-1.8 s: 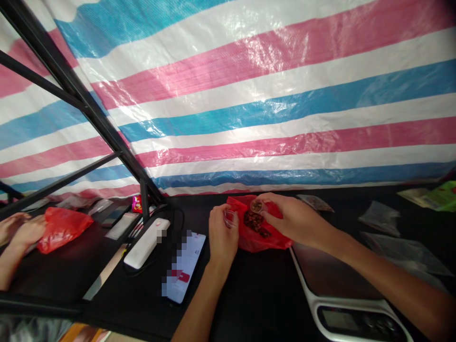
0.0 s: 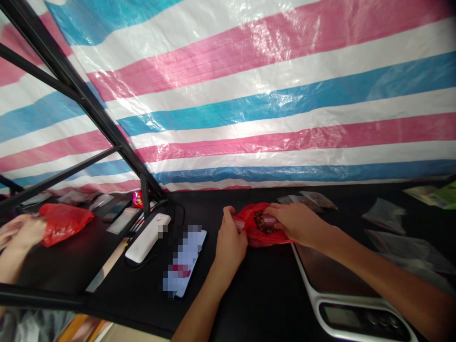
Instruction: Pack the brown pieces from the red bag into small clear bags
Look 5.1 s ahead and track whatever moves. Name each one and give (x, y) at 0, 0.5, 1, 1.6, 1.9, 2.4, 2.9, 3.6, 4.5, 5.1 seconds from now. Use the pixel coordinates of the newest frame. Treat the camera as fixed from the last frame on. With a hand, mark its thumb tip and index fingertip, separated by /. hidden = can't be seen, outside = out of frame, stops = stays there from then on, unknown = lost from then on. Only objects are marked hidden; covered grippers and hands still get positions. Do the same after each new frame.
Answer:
small clear zip bag: (239, 224) (237, 225) (235, 234) (221, 215) (241, 219) (249, 224) (238, 219) (242, 221) (234, 223) (241, 253)
small clear plastic scoop cup: (269, 219) (265, 221) (260, 227) (255, 211) (254, 209) (254, 218) (257, 206) (262, 219) stops
red plastic bag of brown pieces: (261, 226) (259, 226) (257, 229) (255, 227) (255, 227) (255, 227) (255, 227) (255, 227) (252, 227) (259, 231)
left hand: (240, 229)/(236, 212) (234, 230)/(236, 213) (239, 220)/(236, 211) (226, 212)/(218, 198) (246, 218)/(237, 198) (257, 226)/(248, 202) (247, 213)/(239, 199) (250, 221)/(241, 199) (237, 218)/(228, 201) (245, 221)/(250, 219)
right hand: (278, 221)/(266, 217) (273, 221)/(263, 219) (266, 230)/(254, 224) (264, 217)/(255, 208) (262, 215)/(249, 206) (260, 223)/(242, 213) (261, 210)/(255, 203) (264, 296)/(253, 303) (263, 219)/(256, 216) (269, 216)/(260, 215)

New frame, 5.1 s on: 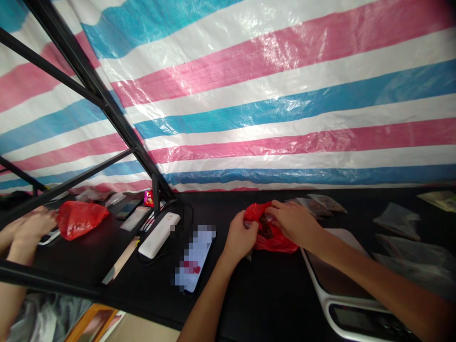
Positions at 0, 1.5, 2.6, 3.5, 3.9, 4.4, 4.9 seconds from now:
small clear zip bag: (249, 253) (231, 214) (249, 220) (250, 221) (241, 219) (260, 228) (260, 226)
small clear plastic scoop cup: (269, 217) (263, 213) (255, 210) (258, 208) (265, 214) (273, 223) (276, 219)
left hand: (254, 222)/(258, 219) (236, 204)/(229, 197) (262, 219)/(246, 199) (261, 218)/(249, 200) (252, 212)/(238, 197) (261, 236)/(262, 207) (261, 236)/(260, 205)
right hand: (277, 217)/(268, 216) (266, 215)/(261, 210) (263, 217)/(248, 206) (263, 214)/(252, 199) (268, 215)/(263, 210) (275, 223)/(271, 221) (279, 221)/(275, 218)

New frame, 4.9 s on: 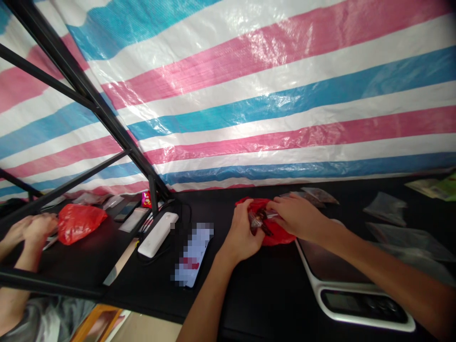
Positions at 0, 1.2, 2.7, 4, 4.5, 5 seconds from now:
small clear zip bag: (255, 221) (253, 224) (285, 225) (330, 246) (320, 242) (287, 235)
left hand: (257, 230)/(255, 201) (253, 228)/(257, 207) (281, 240)/(272, 223) (261, 216)/(266, 222) (269, 222)/(269, 218) (288, 240)/(285, 221)
right hand: (273, 215)/(270, 213) (277, 218)/(271, 215) (298, 210)/(302, 214) (313, 209)/(311, 215) (314, 218)/(318, 223) (298, 221)/(295, 221)

